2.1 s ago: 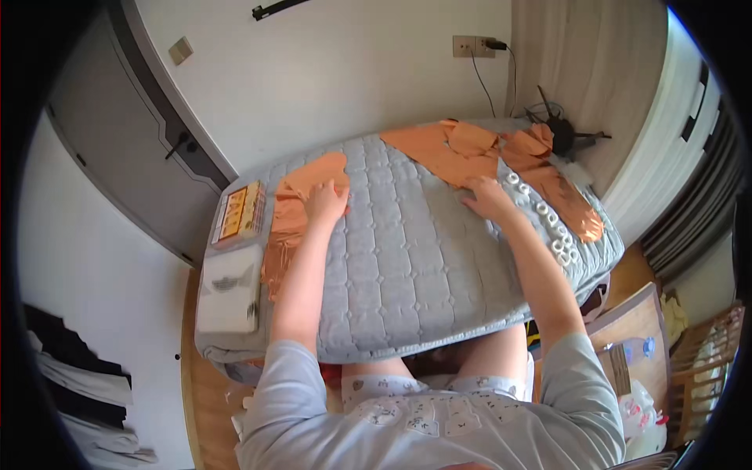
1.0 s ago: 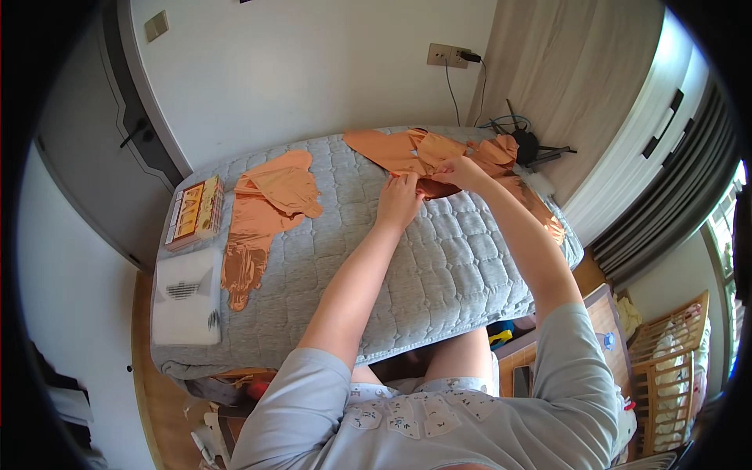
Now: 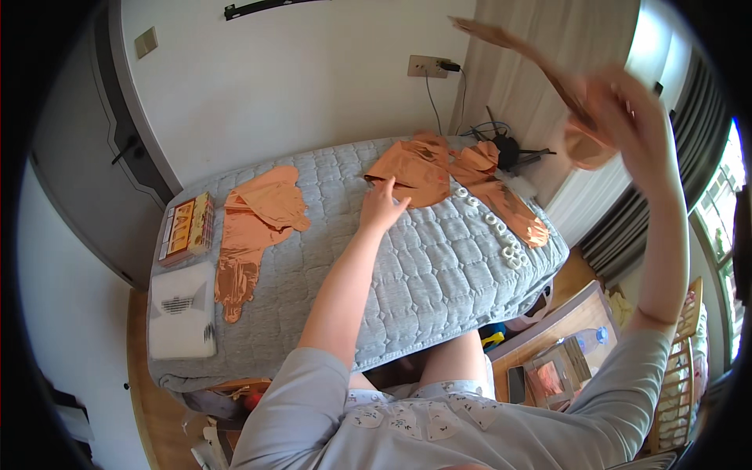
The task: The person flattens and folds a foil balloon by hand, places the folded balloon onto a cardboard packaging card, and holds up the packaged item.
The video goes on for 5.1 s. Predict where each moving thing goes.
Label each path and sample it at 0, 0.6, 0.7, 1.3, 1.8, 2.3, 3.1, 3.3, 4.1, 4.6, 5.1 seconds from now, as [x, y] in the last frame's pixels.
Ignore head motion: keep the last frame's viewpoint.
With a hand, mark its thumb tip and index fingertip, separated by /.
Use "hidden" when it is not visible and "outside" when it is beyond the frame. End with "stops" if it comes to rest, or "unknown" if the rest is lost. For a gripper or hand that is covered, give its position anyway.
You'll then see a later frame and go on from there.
copper foil letter A balloon: [570, 100] [518, 372] [533, 373] [326, 325] [300, 318] [348, 364] stops
folded copper foil letter balloon: [274, 200] [274, 200] [274, 200] [274, 200] [274, 200] [258, 195] [317, 116] [313, 143] [372, 189] [445, 313] [404, 280]
copper foil letter F balloon: [244, 239] [244, 239] [244, 239] [244, 239] [244, 239] [244, 239] [242, 226] [230, 235] [260, 225] [264, 222] [263, 217]
left hand: [408, 202]/[392, 180] [451, 379]/[466, 338] [422, 379]/[430, 353] [307, 300]/[287, 274] [250, 311]/[222, 293] [257, 316]/[239, 304] [259, 312]/[245, 299] [256, 273]/[242, 266] [270, 233]/[246, 206] [267, 219]/[256, 200] [282, 216]/[263, 192]
right hand: [596, 100]/[592, 96] [585, 381]/[578, 383] [544, 278]/[546, 275] [362, 275]/[363, 252] [301, 269]/[294, 255] [287, 203]/[297, 193] [340, 59]/[350, 59] [340, 100]/[343, 93] [436, 182]/[435, 140] [505, 218]/[491, 211] [441, 244]/[443, 233]

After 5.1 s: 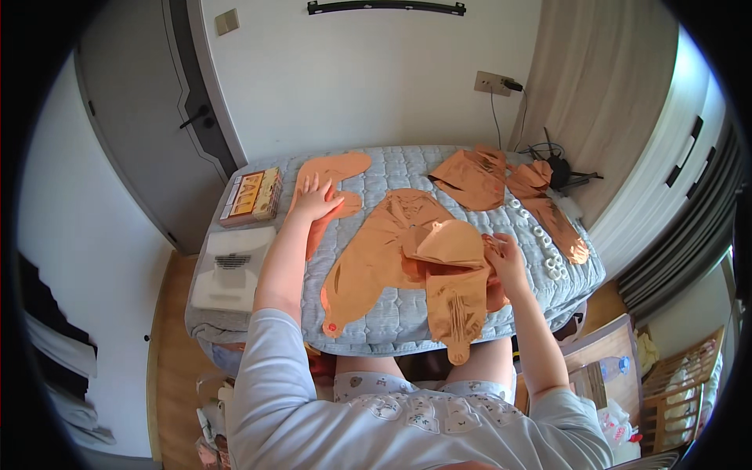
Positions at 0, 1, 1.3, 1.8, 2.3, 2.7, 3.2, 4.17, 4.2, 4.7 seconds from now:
folded copper foil letter balloon: [452, 273] [436, 270] [427, 273] [419, 265] [412, 258] [420, 246] stops
copper foil letter F balloon: [328, 197] [309, 199] stops
left hand: [343, 201]/[327, 176] [406, 210]/[406, 206] [407, 206]/[411, 185] [417, 245]/[406, 209] [382, 237]/[366, 209] [368, 265]/[354, 238] [364, 263]/[354, 236] [409, 256]/[417, 234] [421, 255]/[430, 235] [554, 250]/[559, 243]
right hand: [489, 246]/[492, 236] [452, 276]/[470, 254] [434, 266]/[462, 236] [445, 258]/[463, 235] [439, 265]/[448, 246] [437, 270]/[446, 252] [437, 266]/[449, 248] [577, 266]/[573, 258] [575, 265]/[572, 258] [575, 243]/[574, 243]

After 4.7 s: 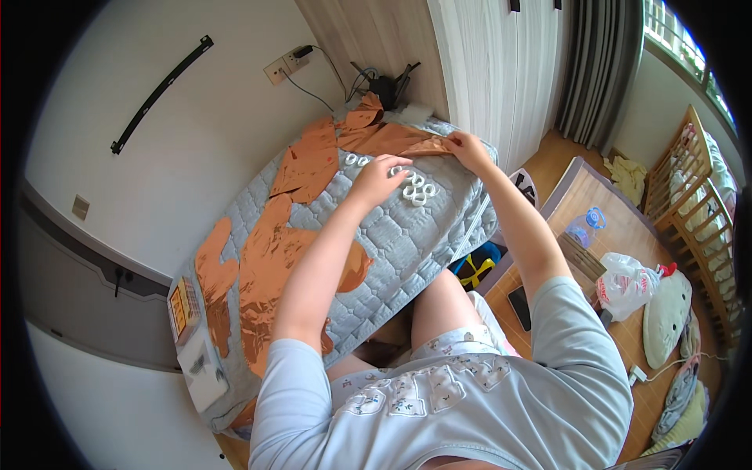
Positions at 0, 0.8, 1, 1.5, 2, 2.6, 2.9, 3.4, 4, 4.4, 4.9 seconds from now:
copper foil letter L balloon: [394, 139] [384, 136] [378, 136] [376, 135] [382, 137] [411, 36] [427, 28] [364, 95] [256, 260] [275, 271] [271, 281]
left hand: [407, 175]/[411, 163] [421, 150]/[418, 150] [417, 152]/[414, 151] [422, 148]/[417, 148] [418, 160]/[405, 149] [432, 159]/[402, 131] [405, 125]/[364, 97] [361, 156]/[357, 146] [231, 244]/[225, 228] [257, 262]/[252, 254] [274, 276]/[269, 258]
right hand: [442, 142]/[445, 141] [438, 141]/[440, 141] [435, 142]/[438, 144] [435, 143]/[439, 144] [428, 134]/[433, 138] outside outside outside [290, 292]/[285, 284] [310, 312]/[316, 303] [310, 309]/[308, 298]

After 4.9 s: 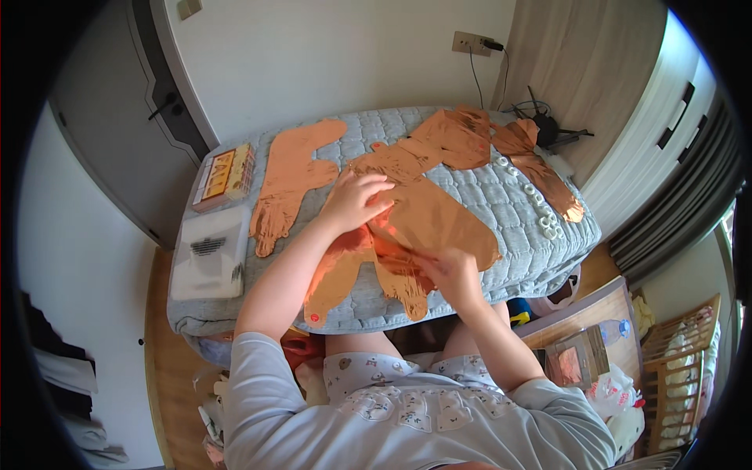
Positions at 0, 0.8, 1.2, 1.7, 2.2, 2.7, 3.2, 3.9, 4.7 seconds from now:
copper foil letter L balloon: [411, 211] [410, 209] [410, 205] [408, 215] [400, 209] [397, 205] [397, 209] stops
left hand: [394, 208]/[394, 188] [407, 228]/[403, 229] [405, 230]/[406, 229] [386, 207]/[375, 178] [378, 230]/[372, 188] [377, 230]/[361, 180] [368, 230]/[364, 186] [375, 250]/[370, 185] [385, 230]/[369, 182]
right hand: [424, 263]/[425, 252] [440, 245]/[446, 232] [436, 250]/[440, 245] [433, 296]/[432, 269] [439, 212]/[434, 204] [441, 222]/[434, 209] [442, 222]/[433, 208] [438, 227]/[432, 206] [439, 221]/[430, 202]

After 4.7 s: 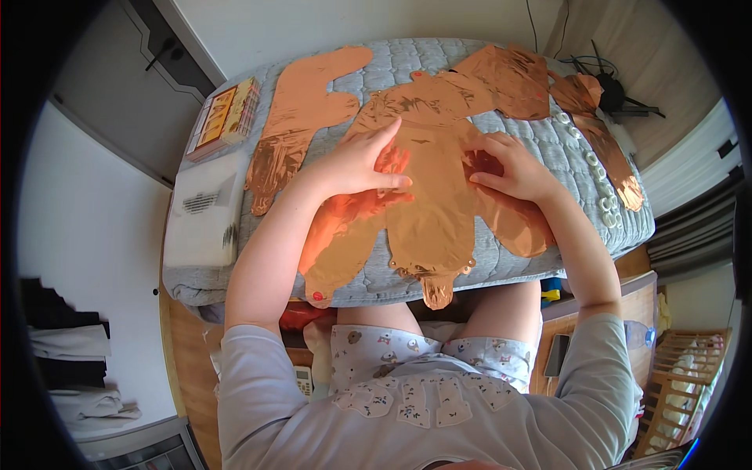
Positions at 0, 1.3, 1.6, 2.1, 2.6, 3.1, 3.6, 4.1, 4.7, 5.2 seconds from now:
left hand: [409, 186]/[391, 121] [398, 192]/[387, 116] [399, 171]/[380, 112] [393, 134]/[380, 102] [397, 145]/[386, 108] [403, 155]/[387, 109] [409, 168]/[388, 114] [412, 167]/[392, 114] stops
right hand: [478, 179]/[469, 153] [478, 175]/[465, 154] [477, 177]/[466, 159] [478, 167]/[466, 155] [477, 170]/[464, 160] [478, 171]/[465, 160] [480, 169]/[467, 156] [480, 159]/[471, 155] [485, 152]/[475, 150] [479, 91]/[506, 77]

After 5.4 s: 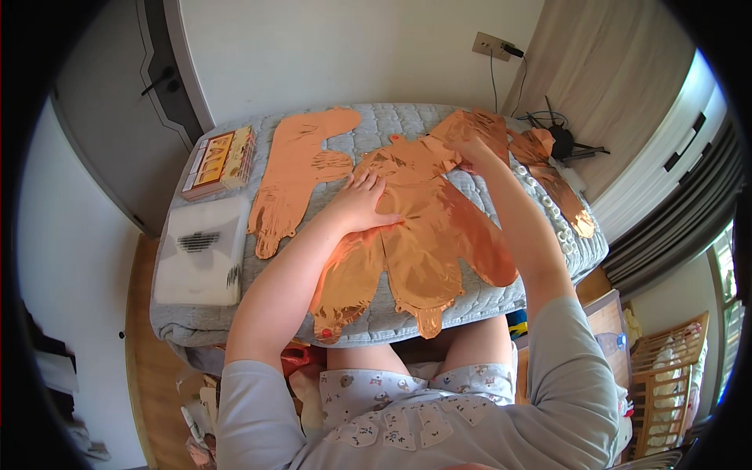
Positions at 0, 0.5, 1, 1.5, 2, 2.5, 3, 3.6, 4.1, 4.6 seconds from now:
copper foil letter A balloon: [355, 261] [355, 261] [355, 261] [403, 233] [393, 236] [388, 236] [385, 242] [380, 241] [361, 236] [362, 225]
copper foil letter L balloon: [417, 216] [417, 218] [415, 220] [418, 218] [406, 201] [398, 198] [394, 194] [391, 194] stops
left hand: [398, 221]/[379, 175] [400, 222]/[380, 176] [401, 222]/[381, 175] [400, 220]/[381, 174] [402, 223]/[381, 174] [398, 220]/[380, 174] [391, 217]/[378, 174] [394, 220]/[378, 175] [376, 182]/[360, 149] [408, 158]/[409, 147]
right hand: [444, 146]/[457, 150] [434, 128]/[431, 133] [437, 132]/[431, 141] [490, 227]/[497, 235] [458, 195]/[439, 213] [422, 196]/[424, 168] [409, 201]/[415, 170] [398, 205]/[414, 169] unknown

